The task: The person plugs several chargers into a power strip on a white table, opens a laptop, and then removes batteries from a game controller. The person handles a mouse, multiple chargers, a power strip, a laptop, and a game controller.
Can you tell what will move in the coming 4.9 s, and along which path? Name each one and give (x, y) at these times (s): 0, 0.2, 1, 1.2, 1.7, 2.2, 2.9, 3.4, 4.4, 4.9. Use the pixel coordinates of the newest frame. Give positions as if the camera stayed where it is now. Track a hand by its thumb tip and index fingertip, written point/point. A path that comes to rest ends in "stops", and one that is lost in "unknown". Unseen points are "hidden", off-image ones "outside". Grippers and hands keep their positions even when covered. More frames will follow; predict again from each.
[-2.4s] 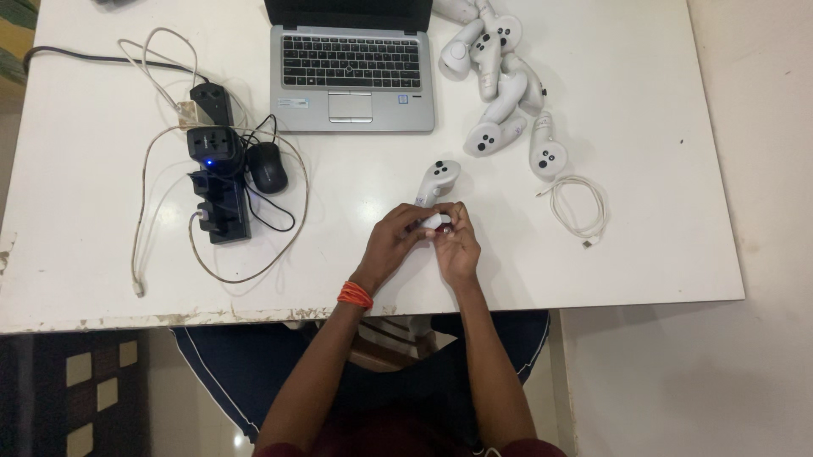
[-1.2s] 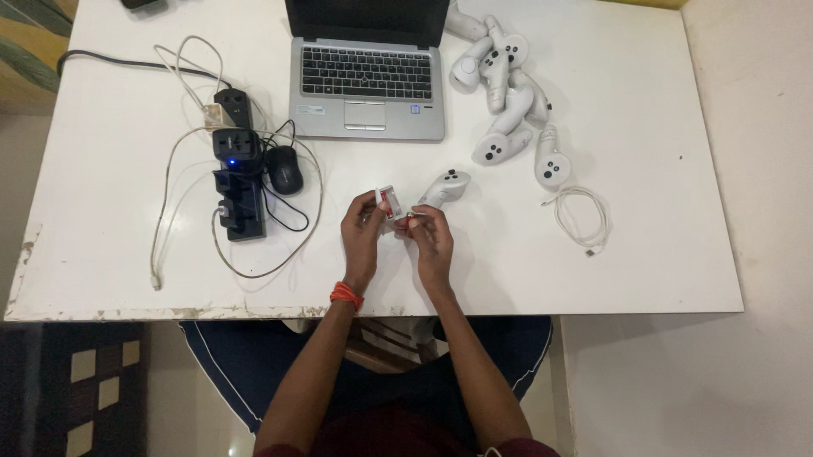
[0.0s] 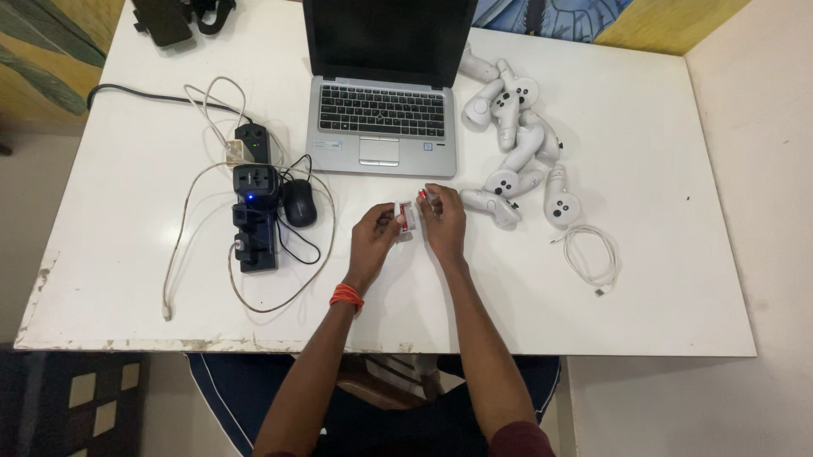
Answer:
white plastic battery holder: (405, 217) (405, 217) (407, 216) (414, 217) (423, 220) (412, 221) stops
red AA battery: (403, 213) (402, 214) (406, 220) (413, 220) (424, 219) (416, 222) hidden hidden hidden hidden
left hand: (403, 217)/(402, 210) (402, 217)/(402, 210) (404, 222)/(398, 205) (409, 221)/(399, 216) (422, 228)/(409, 232) (411, 219)/(409, 224) (410, 217)/(411, 222) stops
right hand: (420, 199)/(427, 187) (425, 203)/(431, 192) (407, 231)/(419, 210) (421, 228)/(427, 206) (423, 223)/(432, 203) (411, 234)/(417, 207) stops

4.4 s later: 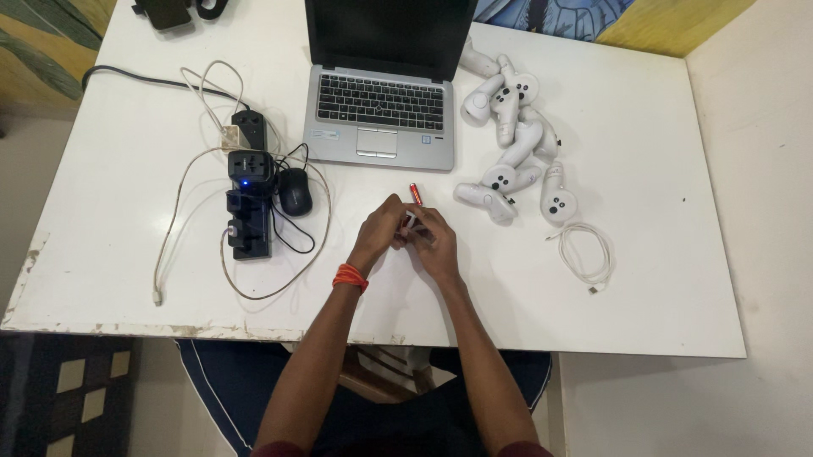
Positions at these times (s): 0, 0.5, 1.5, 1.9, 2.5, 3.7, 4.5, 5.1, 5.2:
white plastic battery holder: (409, 218) (408, 216) (427, 214) (426, 215) (426, 216) (545, 268) (624, 285) (631, 274) (632, 272)
left hand: (401, 207)/(401, 221) (400, 210)/(405, 218) (405, 204)/(392, 189) (409, 205)/(393, 193) (407, 206)/(394, 194) (510, 257)/(513, 245) (627, 270)/(630, 261) (587, 255)/(591, 247) (570, 251)/(574, 242)
right hand: (404, 231)/(406, 206) (407, 227)/(409, 200) (426, 213)/(441, 198) (424, 214)/(436, 198) (424, 215)/(436, 199) (552, 272)/(567, 258) (640, 283)/(649, 285) (626, 275)/(646, 269) (602, 267)/(621, 258)

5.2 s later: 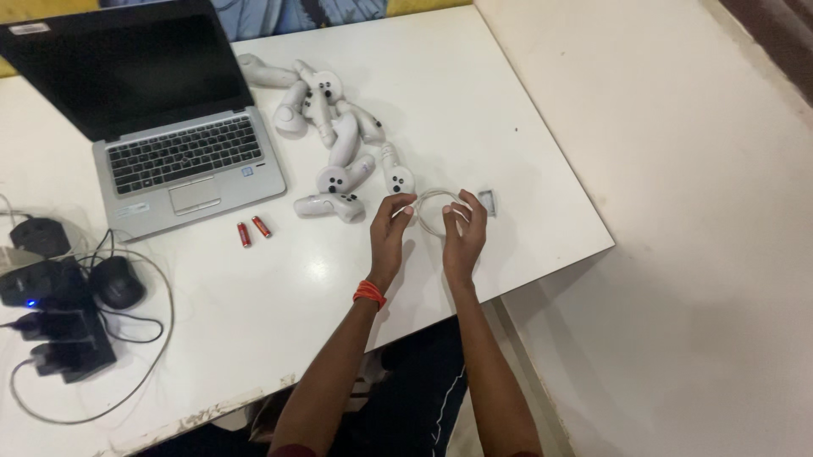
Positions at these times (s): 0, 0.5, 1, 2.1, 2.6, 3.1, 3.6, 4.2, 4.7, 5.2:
white game controller: (329, 206) (329, 206) (330, 209) (330, 213) (336, 216) (337, 217) (340, 221) (378, 224) (434, 175) (430, 171)
left hand: (408, 209)/(413, 199) (311, 222)/(311, 213) (300, 228)/(291, 212) (324, 236)/(321, 224) (321, 237)/(321, 228) (318, 241)/(318, 233) (320, 242)/(320, 235) (360, 236)/(364, 232) (409, 190)/(411, 181) (407, 183)/(409, 179)
right hand: (447, 209)/(461, 193) (348, 224)/(362, 198) (335, 222)/(347, 198) (327, 231)/(334, 214) (350, 218)/(356, 212) (352, 219)/(358, 213) (357, 224)/(363, 218) (393, 229)/(398, 221) (445, 180)/(450, 181) (438, 173)/(444, 175)

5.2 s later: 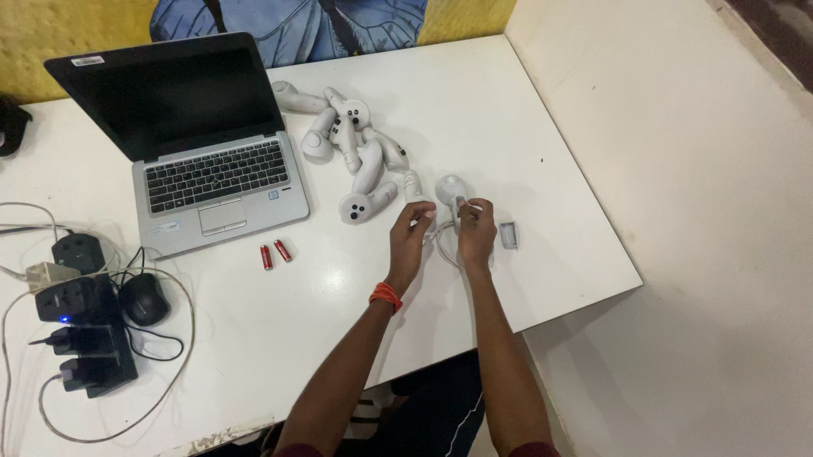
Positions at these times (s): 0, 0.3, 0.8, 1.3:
white game controller: (453, 201) (444, 201) (437, 204) (437, 204)
left hand: (429, 213)/(432, 208) (412, 222)/(415, 217) (383, 237)/(385, 229) (386, 234)/(386, 223)
right hand: (461, 200)/(467, 202) (451, 213)/(460, 207) (409, 238)/(430, 223) (403, 228)/(432, 208)

